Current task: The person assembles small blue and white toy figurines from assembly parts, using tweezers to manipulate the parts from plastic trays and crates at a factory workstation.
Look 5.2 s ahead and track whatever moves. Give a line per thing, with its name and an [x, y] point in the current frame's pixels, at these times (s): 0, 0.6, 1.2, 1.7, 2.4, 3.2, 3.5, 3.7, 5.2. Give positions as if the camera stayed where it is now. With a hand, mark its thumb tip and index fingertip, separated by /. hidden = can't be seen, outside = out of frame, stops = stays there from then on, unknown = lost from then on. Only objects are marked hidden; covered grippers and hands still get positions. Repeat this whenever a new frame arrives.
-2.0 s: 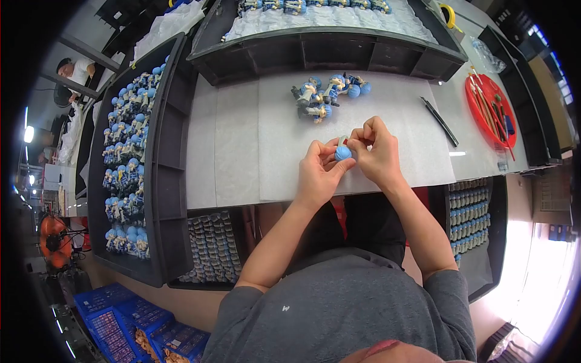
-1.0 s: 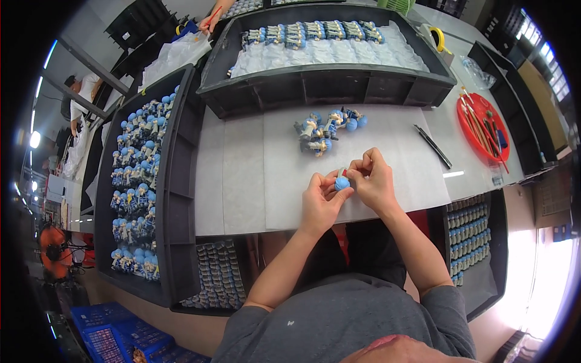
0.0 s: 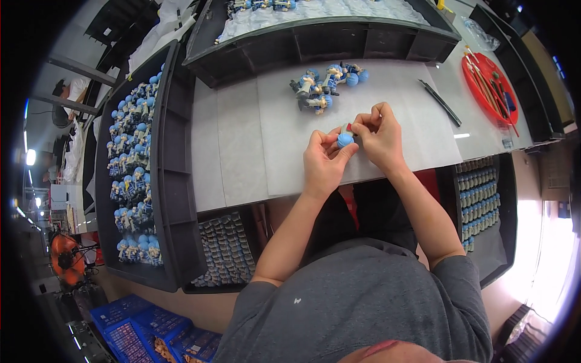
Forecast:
small red eraser block: [350, 127] [350, 126] [344, 131] [350, 120] [350, 127] [360, 116] [375, 110] hidden [380, 112]
blue-haired toy figurine: [345, 137] [345, 136] [340, 140] [345, 134] [344, 136] [350, 136] [348, 139] [342, 137] [478, 253]
left hand: [353, 146]/[338, 139] [354, 145]/[336, 140] [350, 150]/[332, 147] [352, 145]/[334, 139] [352, 147]/[336, 138] [357, 152]/[343, 142] [353, 152]/[338, 141] [338, 139]/[330, 123] [323, 133]/[323, 128]
right hand: [357, 123]/[372, 118] [357, 125]/[370, 119] [352, 130]/[365, 126] [359, 116]/[372, 114] [358, 125]/[371, 122] [364, 118]/[378, 116] [377, 110]/[389, 106] [362, 135]/[362, 112] [476, 255]/[480, 252]

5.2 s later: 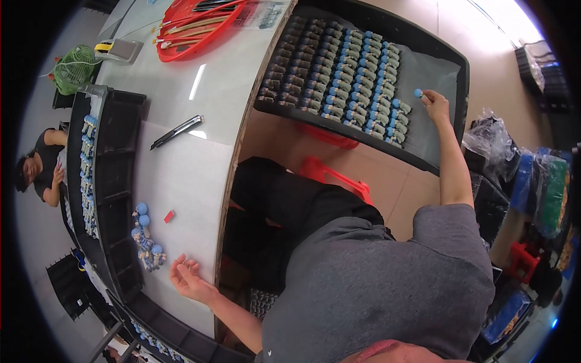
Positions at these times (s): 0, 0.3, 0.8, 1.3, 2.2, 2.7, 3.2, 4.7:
small red eraser block: [169, 216] [169, 216] [169, 216] [169, 216] [169, 216] [169, 216] [169, 216] [182, 236]
blue-haired toy figurine: [422, 95] [405, 97] hidden hidden hidden hidden hidden hidden
blue-haired toy figurine: [141, 210] [141, 210] [141, 210] [145, 193] [179, 264] [180, 261] [179, 258] [185, 254]
left hand: [178, 265]/[176, 260] [180, 267]/[178, 262] [188, 258]/[183, 254] [190, 251]/[187, 247] [174, 271]/[164, 259] [174, 268]/[164, 257] [180, 264]/[170, 254] [182, 251]/[180, 246]
right hand: [423, 98]/[423, 91] [407, 99]/[406, 93] [360, 52]/[362, 38] [151, 189]/[134, 189] [183, 257]/[185, 253] [186, 254]/[185, 245] [194, 249]/[167, 236] [182, 230]/[174, 227]

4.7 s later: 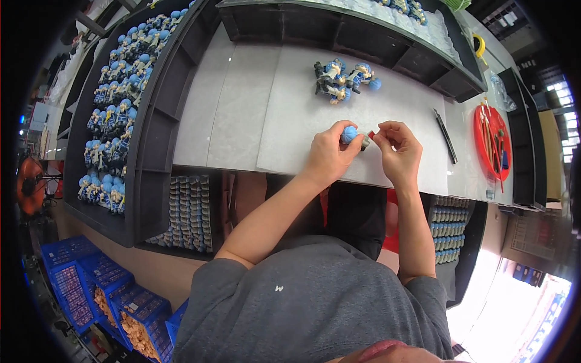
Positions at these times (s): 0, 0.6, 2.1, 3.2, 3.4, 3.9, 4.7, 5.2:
small red eraser block: [372, 135] [372, 137] [372, 135] [375, 130] [394, 133] [397, 129] [373, 142] [387, 140]
left hand: [362, 137]/[356, 129] [363, 140]/[357, 131] [364, 132]/[354, 132] [363, 127]/[355, 133] [363, 142]/[358, 135] [350, 151]/[359, 125] [351, 151]/[360, 128] [347, 152]/[357, 112]
right hand: [376, 135]/[379, 127] [375, 137]/[384, 133] [375, 136]/[389, 139] [379, 132]/[393, 133] [399, 134]/[415, 139] [401, 131]/[416, 134] [379, 140]/[392, 143] [389, 145]/[399, 132]

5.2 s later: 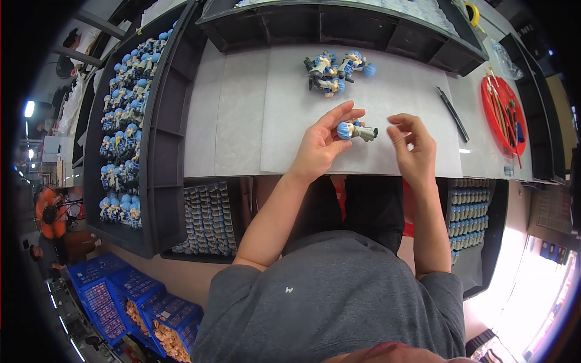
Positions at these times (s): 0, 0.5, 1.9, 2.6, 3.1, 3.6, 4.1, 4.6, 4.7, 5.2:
small red eraser block: [389, 128] [403, 124] [369, 133] [384, 119] [393, 116] stops
blue-haired toy figurine: [356, 132] [361, 134] [365, 133] [365, 135] [463, 164] [455, 260] hidden hidden hidden hidden
blue-haired toy figurine: [327, 74] [327, 74] [327, 74] [327, 74] hidden hidden hidden hidden hidden [355, 105]
left hand: [349, 145]/[353, 104] [353, 147]/[359, 114] [358, 135]/[360, 119] [358, 138]/[361, 122] [350, 138]/[345, 111] [348, 135]/[346, 114] [361, 142]/[360, 122] [363, 143]/[365, 129] [363, 142]/[366, 130] [332, 112]/[332, 92]
right hand: [391, 132]/[400, 118] [368, 146]/[374, 131] [376, 133]/[381, 124] [390, 117]/[397, 108] [464, 181]/[475, 171] [456, 261]/[459, 262] [473, 249]/[478, 250] [359, 85]/[348, 61] [331, 79]/[311, 59] [372, 116]/[370, 100]

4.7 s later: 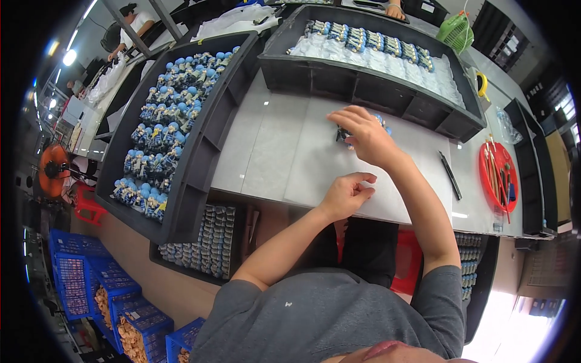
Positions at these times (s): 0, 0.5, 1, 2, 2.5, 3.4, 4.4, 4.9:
blue-haired toy figurine: hidden [369, 159] [364, 174] [363, 173] [364, 173] [363, 177] [367, 183] [365, 179]
left hand: [369, 191]/[374, 182] [350, 162]/[353, 146] [353, 163]/[359, 153] [357, 174]/[361, 156] [356, 176]/[362, 157] [364, 179]/[364, 157] [370, 183]/[370, 167] [363, 178]/[366, 160]
right hand: [354, 135]/[342, 116] [381, 169]/[381, 156] [371, 188]/[374, 174] [406, 177]/[410, 166] [392, 178]/[394, 167] [395, 172]/[395, 164] [380, 169]/[387, 166] [398, 170]/[401, 165]

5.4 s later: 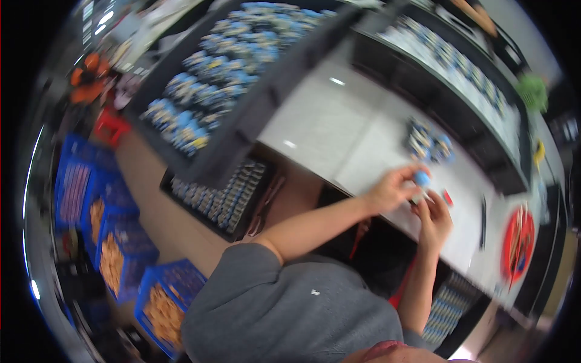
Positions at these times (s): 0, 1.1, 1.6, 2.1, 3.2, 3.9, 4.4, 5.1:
small red eraser block: [448, 198] [448, 198] [448, 198] [448, 198] [448, 198] [448, 198] [447, 201] [452, 212]
blue-haired toy figurine: [420, 186] [439, 356] [414, 345] hidden hidden hidden hidden hidden
blue-haired toy figurine: [439, 148] [439, 148] [439, 148] [439, 148] [418, 191] [419, 194] stops
left hand: [419, 190]/[428, 173] [401, 183]/[412, 173] [397, 176]/[406, 165] [412, 201]/[422, 192] [415, 175]/[423, 180] [418, 191]/[425, 179] [416, 193]/[427, 182] [411, 200]/[427, 180]
right hand: [421, 201]/[427, 191] [436, 357]/[436, 358] [412, 345]/[414, 347] [477, 311]/[484, 310] [427, 205]/[448, 186] [444, 217]/[453, 200] [447, 203]/[453, 194] [425, 213]/[434, 203]

